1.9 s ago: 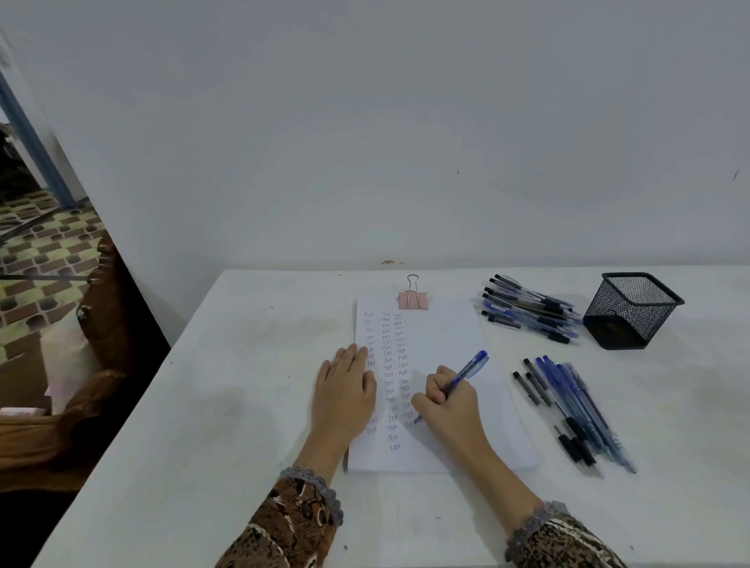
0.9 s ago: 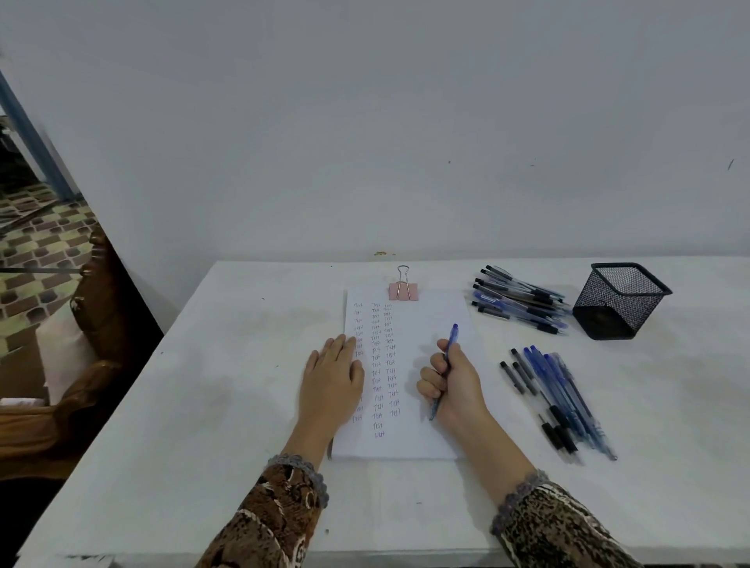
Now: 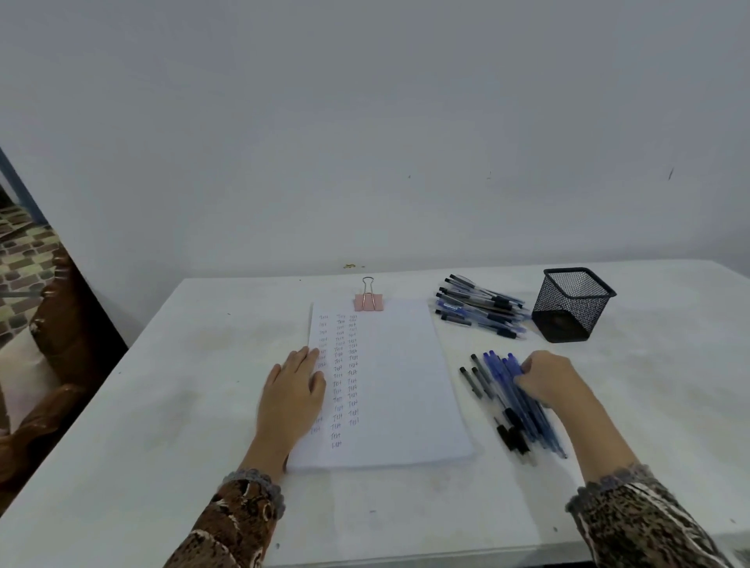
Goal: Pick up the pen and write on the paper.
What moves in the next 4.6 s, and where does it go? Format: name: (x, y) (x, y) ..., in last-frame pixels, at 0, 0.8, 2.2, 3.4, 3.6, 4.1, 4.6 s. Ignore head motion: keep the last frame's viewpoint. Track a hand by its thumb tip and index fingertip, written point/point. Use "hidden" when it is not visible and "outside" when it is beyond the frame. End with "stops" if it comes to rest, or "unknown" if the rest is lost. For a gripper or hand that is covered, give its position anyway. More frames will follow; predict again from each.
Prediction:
clear pen with black grip: hidden (480, 308) (436, 332) (387, 390) stops
right hand: (520, 370)/(529, 383) (471, 320)/(467, 312) (482, 297)/(451, 329) (358, 416)/(378, 412) (357, 415)/(378, 411) (359, 413)/(380, 411) (363, 409)/(385, 409)

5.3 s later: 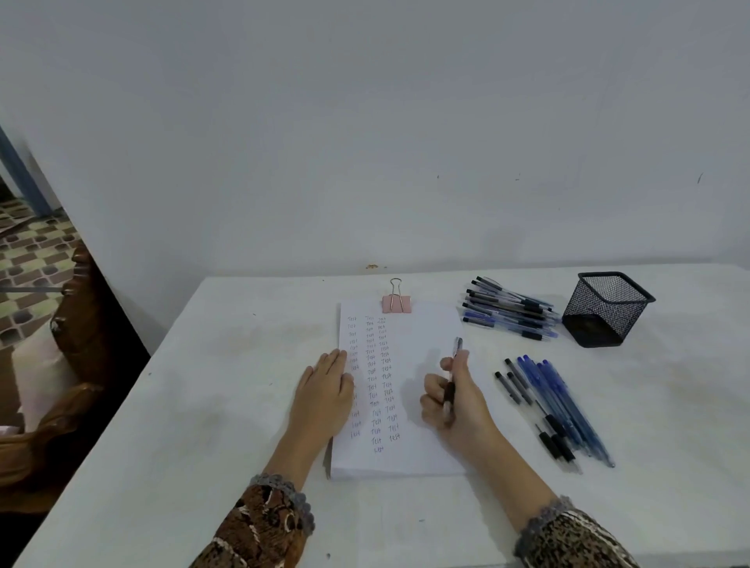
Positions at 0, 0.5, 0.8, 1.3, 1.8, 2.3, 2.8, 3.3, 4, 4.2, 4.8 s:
clear pen with black grip: (452, 381) (451, 383) (450, 382) (591, 402) (586, 407) stops
clear pen with black grip: (505, 328) (505, 328) (505, 328) (505, 328) (505, 328) (507, 333) (519, 306) (459, 376) (427, 383) (433, 389) (433, 409)
right hand: (457, 350)/(445, 374) (452, 352)/(438, 351) (447, 354)/(432, 352) (569, 374)/(579, 383) (541, 327)/(535, 328) (500, 327)/(501, 326) (501, 299)/(492, 299) (500, 349)/(476, 384) (419, 360)/(409, 383) (400, 397)/(411, 391) (404, 423)/(431, 425)

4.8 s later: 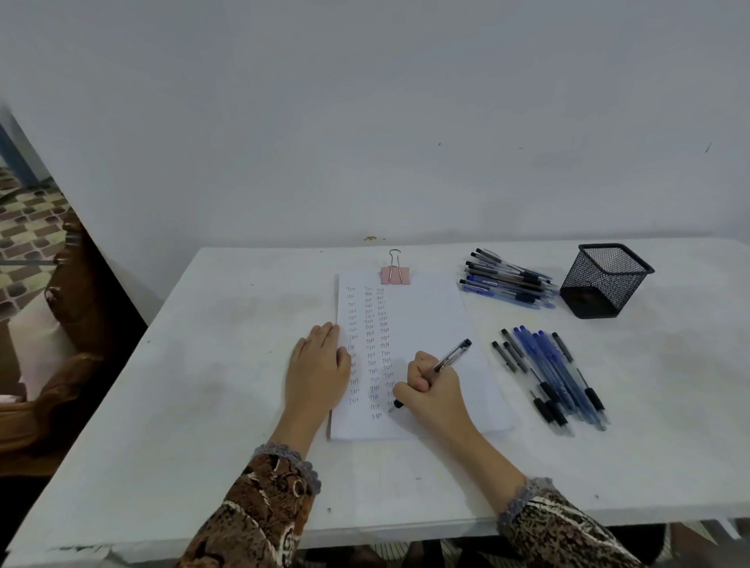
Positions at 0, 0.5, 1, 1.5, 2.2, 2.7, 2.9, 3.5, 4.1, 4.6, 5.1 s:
clear pen with black grip: (431, 375) (435, 371) (436, 371) (439, 373) (446, 348) (488, 328) (575, 338) (580, 370) stops
left hand: (339, 342)/(332, 317) (338, 343)/(332, 317) (339, 342)/(332, 317) (338, 343)/(332, 317) (338, 342)/(332, 318) (338, 343)/(332, 319) (338, 343)/(330, 318) (338, 341)/(330, 317) (333, 325)/(329, 306) stops
right hand: (402, 389)/(429, 390) (405, 387)/(432, 388) (408, 386)/(434, 385) (409, 385)/(438, 387) (451, 323)/(436, 325) (483, 303)/(475, 306) (568, 314)/(566, 313) (560, 322)/(561, 327) (502, 295)/(498, 293) (494, 291)/(493, 286) (495, 291)/(495, 283)

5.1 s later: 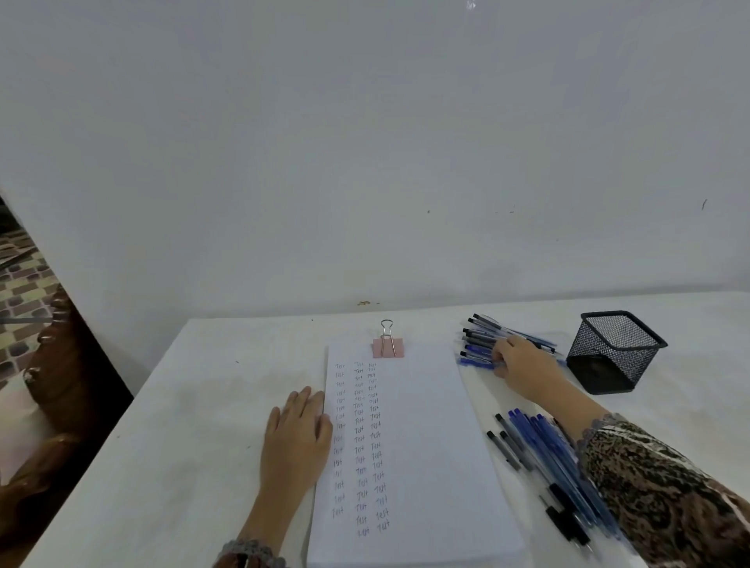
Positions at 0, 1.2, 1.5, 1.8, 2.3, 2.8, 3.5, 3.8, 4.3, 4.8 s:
dark pen with black grip: (506, 357) (453, 366) (435, 327) (422, 338) (418, 340) (417, 340) (421, 339) (419, 339) (419, 340) (432, 360)
right hand: (496, 363)/(496, 353) (460, 322)/(449, 334) (422, 313)/(410, 321) (388, 352)/(415, 342) (388, 350)/(413, 342) (384, 350)/(410, 344) (395, 349)/(417, 343) (387, 350)/(416, 343) (387, 348)/(416, 344) (435, 339)/(425, 347)

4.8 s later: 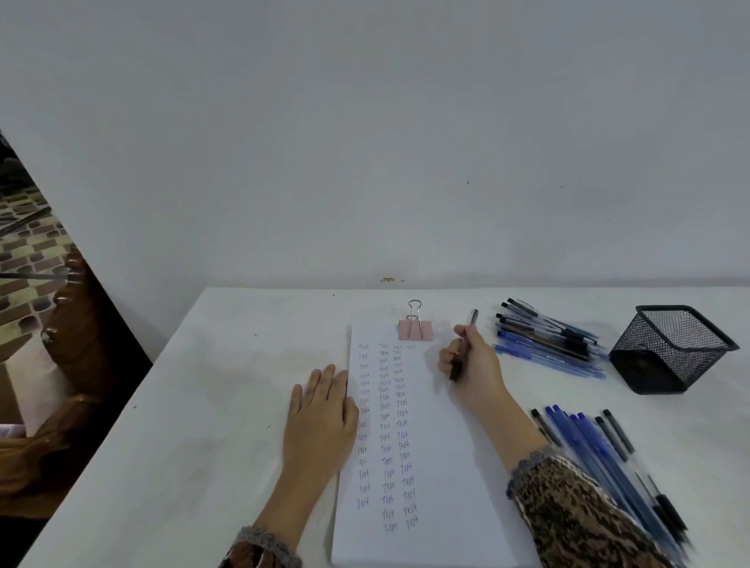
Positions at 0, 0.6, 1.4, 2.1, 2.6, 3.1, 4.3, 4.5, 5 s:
dark pen with black grip: (464, 347) (495, 363) hidden hidden hidden hidden hidden hidden hidden
translucent blue pen: hidden hidden (546, 363) (520, 340) (465, 330) (449, 329) stops
right hand: (469, 324)/(458, 333) (483, 336)/(472, 336) (564, 357)/(555, 356) (556, 294)/(530, 340) (477, 310)/(440, 304) (417, 333)/(443, 333) (418, 331)/(442, 342) stops

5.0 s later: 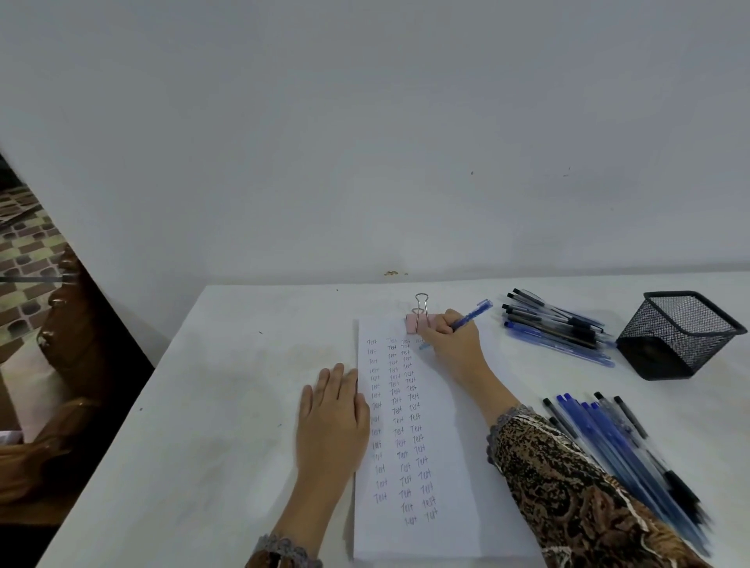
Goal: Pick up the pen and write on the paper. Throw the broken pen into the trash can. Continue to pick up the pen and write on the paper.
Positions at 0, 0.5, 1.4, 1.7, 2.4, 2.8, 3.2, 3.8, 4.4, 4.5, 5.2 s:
translucent blue pen: (456, 324) (461, 322) (498, 359) (513, 390) outside outside outside outside hidden hidden hidden
left hand: (356, 389)/(350, 359) (354, 387)/(350, 358) (355, 394)/(352, 371) (352, 418)/(351, 395) outside/(364, 557) outside outside outside outside outside outside
right hand: (425, 326)/(455, 332) (430, 326)/(459, 331) (466, 360)/(480, 364) (477, 385)/(490, 388) (571, 553)/outside outside outside outside outside outside outside

